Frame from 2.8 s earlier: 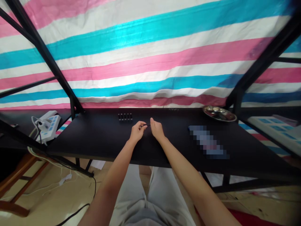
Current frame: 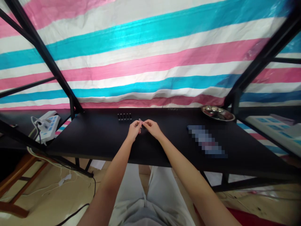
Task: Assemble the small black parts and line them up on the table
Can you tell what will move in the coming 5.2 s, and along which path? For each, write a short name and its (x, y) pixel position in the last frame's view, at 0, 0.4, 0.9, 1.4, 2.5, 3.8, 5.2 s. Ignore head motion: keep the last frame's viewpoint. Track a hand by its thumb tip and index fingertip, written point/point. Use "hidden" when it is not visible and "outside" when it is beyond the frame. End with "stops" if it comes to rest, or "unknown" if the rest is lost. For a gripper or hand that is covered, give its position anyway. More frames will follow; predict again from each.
small black part with gray tip: (141, 122) (142, 124) (153, 113) (156, 109) (158, 109) stops
small black part with gray tip: (131, 117) (131, 117) (131, 117) (131, 117) (131, 117) (131, 117) (144, 120)
left hand: (143, 122)/(143, 123) (138, 120)/(142, 122) (140, 123)/(143, 125) (145, 125)/(146, 129) (145, 126)/(146, 129) (142, 124)/(143, 124) (141, 122)/(142, 119)
right hand: (142, 123)/(143, 125) (141, 128)/(143, 128) (151, 113)/(154, 114) (156, 110)/(157, 110) (158, 111)/(157, 111) (163, 115)/(164, 111) (150, 119)/(148, 120)

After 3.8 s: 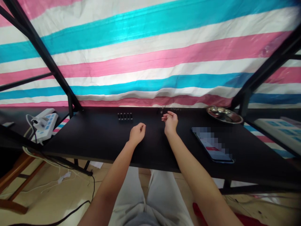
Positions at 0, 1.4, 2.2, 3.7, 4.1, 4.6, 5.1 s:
small black part with gray tip: (131, 116) (146, 121) (146, 121) (145, 122) (145, 125) (146, 124) (160, 114)
right hand: (167, 115)/(168, 112) (152, 120)/(151, 121) (153, 119)/(151, 125) (146, 125)/(144, 126) (146, 127)/(144, 129) (148, 125)/(146, 126) (159, 114)/(159, 115)

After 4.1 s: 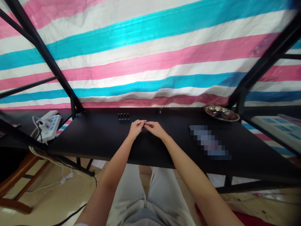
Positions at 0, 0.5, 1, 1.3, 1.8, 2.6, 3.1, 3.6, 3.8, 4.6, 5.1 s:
small black part with gray tip: (144, 124) (145, 123) (158, 113) (157, 113) (157, 112) (158, 113) (161, 112) stops
left hand: (145, 122)/(147, 122) (143, 121)/(147, 120) (143, 123)/(145, 124) (143, 124)/(145, 124) (143, 124)/(145, 125) (143, 124)/(145, 125) (143, 124)/(145, 125) (143, 124)/(145, 125) (143, 124)/(146, 125) (136, 123)/(134, 117) (131, 118)/(127, 111)
right hand: (144, 126)/(143, 127) (146, 124)/(145, 125) (158, 113)/(158, 114) (157, 113)/(157, 113) (156, 112)/(156, 113) (157, 113)/(158, 114) (162, 114)/(162, 114) (158, 114)/(160, 114) (158, 114)/(160, 114) (159, 117)/(160, 116) (156, 121)/(154, 119)

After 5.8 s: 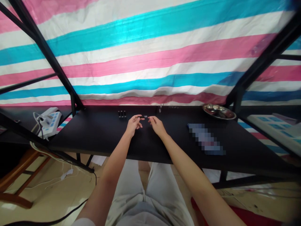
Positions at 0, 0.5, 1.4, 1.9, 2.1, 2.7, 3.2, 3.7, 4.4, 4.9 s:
small black part with gray tip: (144, 117) (146, 121) (151, 117) (144, 120) (143, 120) (144, 123) (153, 116) (156, 112) (156, 112) (159, 112)
left hand: (141, 117)/(142, 116) (145, 121)/(145, 119) (143, 120)/(144, 118) (145, 122)/(146, 120) (144, 121)/(145, 117) (143, 123)/(148, 118) (140, 123)/(144, 119) (142, 125)/(146, 121) (143, 126)/(147, 123) (143, 126)/(147, 124)
right hand: (150, 118)/(148, 119) (149, 118)/(149, 124) (158, 115)/(156, 122) (147, 120)/(148, 124) (145, 121)/(146, 125) (144, 124)/(145, 126) (152, 116)/(155, 117) (156, 112)/(157, 113) (156, 113)/(156, 113) (159, 114)/(159, 114)

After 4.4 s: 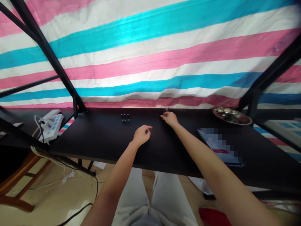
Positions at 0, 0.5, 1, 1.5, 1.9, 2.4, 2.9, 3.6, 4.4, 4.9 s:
small black part with gray tip: (128, 117) (128, 117) (128, 117) (128, 117) (129, 117) (129, 116) (148, 117) (152, 125) stops
left hand: (148, 131)/(153, 128) (148, 131)/(153, 129) (148, 131)/(152, 129) (147, 129)/(151, 127) (132, 113)/(133, 109) (128, 117)/(130, 115) (146, 115)/(145, 116) (149, 126)/(150, 123) (149, 126)/(150, 125) (147, 125)/(147, 124)
right hand: (161, 116)/(162, 117) (165, 117)/(165, 118) (164, 118)/(165, 118) (169, 120)/(170, 117) (165, 122)/(164, 120) (165, 122)/(163, 120) (162, 122)/(160, 121) (159, 123)/(158, 129) stops

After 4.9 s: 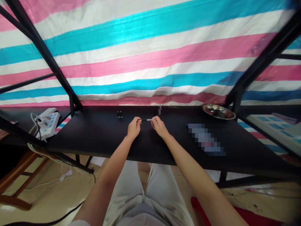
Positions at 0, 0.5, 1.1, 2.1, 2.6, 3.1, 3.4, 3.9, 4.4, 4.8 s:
small black part with gray tip: (146, 120) (144, 121) (149, 118) (146, 126) (151, 120) (156, 115) (156, 115) (159, 114) stops
left hand: (140, 121)/(141, 120) (140, 121)/(141, 120) (140, 122)/(139, 120) (145, 128)/(146, 125) (143, 124)/(143, 122) stops
right hand: (153, 119)/(152, 123) (147, 123)/(147, 121) (153, 121)/(151, 119) (148, 127)/(145, 126) (151, 121)/(150, 120) (156, 115)/(156, 116) (155, 115)/(156, 116) (159, 115)/(160, 115) (159, 117)/(161, 115) (159, 121)/(158, 122)

